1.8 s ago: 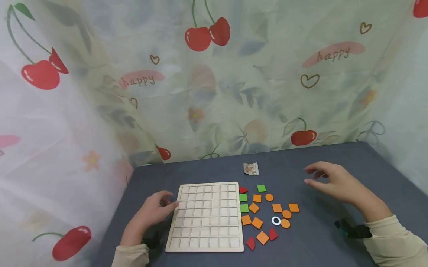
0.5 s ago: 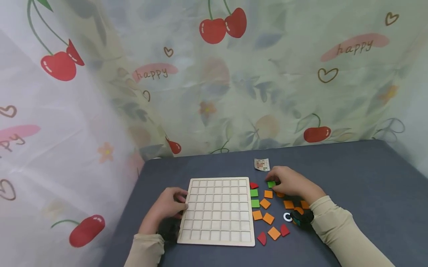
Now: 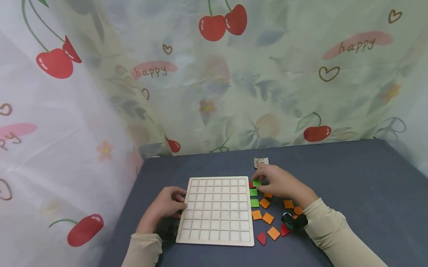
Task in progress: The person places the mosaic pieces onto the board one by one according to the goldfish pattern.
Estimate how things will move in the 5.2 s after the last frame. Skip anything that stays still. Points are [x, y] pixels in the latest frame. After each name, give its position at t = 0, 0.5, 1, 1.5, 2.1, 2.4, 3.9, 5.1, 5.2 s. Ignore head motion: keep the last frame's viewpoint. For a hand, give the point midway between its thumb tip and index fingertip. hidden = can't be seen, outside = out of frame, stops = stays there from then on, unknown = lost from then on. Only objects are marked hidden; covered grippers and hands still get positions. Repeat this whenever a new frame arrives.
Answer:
green square tile: [257, 183] [245, 196] stops
green square tile: [253, 192] hidden hidden hidden [254, 192] [255, 191] [235, 197] stops
right hand: [254, 182] [241, 195] [240, 195] [247, 189] [251, 191] [253, 189] [240, 194] [253, 202] [254, 202]

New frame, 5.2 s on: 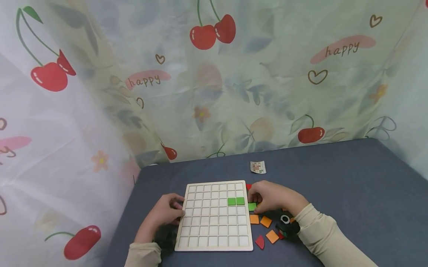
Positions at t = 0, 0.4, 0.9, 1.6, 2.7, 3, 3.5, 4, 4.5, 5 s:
green square tile: [252, 207] [252, 201] [232, 192] stops
orange square tile: hidden hidden hidden hidden [265, 197] [265, 197] [250, 195] [222, 210] stops
right hand: [251, 206] [250, 201] [232, 191] [230, 191] [261, 195] [261, 195] [248, 194] [222, 208] [222, 209] [250, 199]

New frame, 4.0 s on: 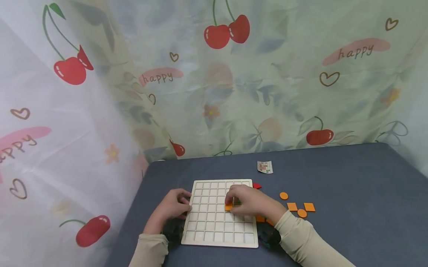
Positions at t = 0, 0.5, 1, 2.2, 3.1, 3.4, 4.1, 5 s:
orange square tile: [309, 207] [309, 207] hidden [281, 201] [229, 216] stops
right hand: [228, 205] [229, 206] [257, 197] [274, 203] [227, 215] [227, 215] [226, 215] [263, 206]

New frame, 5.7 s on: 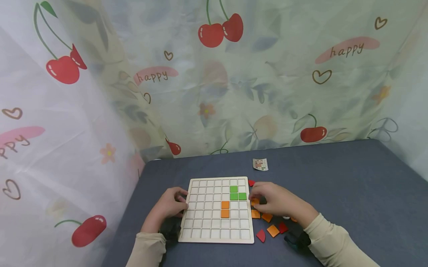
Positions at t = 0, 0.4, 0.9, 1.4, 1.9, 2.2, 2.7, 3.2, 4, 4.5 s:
orange square tile: [255, 202] [234, 212] [226, 221] stops
orange square tile: [287, 202] [287, 202] [287, 202] [287, 202] [287, 202] [287, 202] [287, 202] [287, 202] [287, 203] [277, 199]
right hand: [250, 202] [231, 213] [223, 222] [225, 223] [223, 223] [224, 222] [232, 214] [268, 202] [282, 204] [273, 199]

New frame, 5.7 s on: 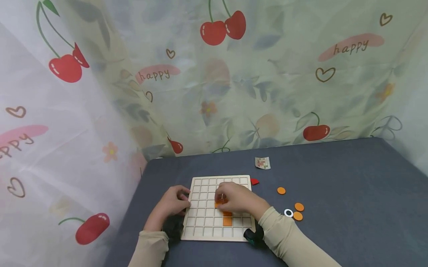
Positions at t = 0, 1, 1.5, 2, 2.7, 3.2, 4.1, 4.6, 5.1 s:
orange square tile: [258, 212] [258, 212] [258, 212] [258, 213] [239, 208] [220, 208] [219, 212] stops
right hand: [218, 202] [235, 196] [254, 209] [256, 212] [238, 208] [222, 207] [220, 210] stops

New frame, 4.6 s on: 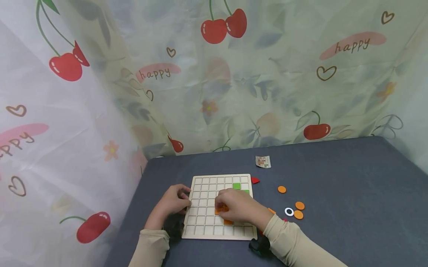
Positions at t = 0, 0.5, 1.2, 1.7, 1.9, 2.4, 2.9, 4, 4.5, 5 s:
orange square tile: [272, 211] hidden hidden [270, 214] [270, 214] [270, 214] [262, 211] [218, 216] [218, 218] [218, 220]
right hand: [219, 209] [221, 210] [250, 208] [267, 212] [266, 213] [267, 213] [260, 211] [217, 215] stops

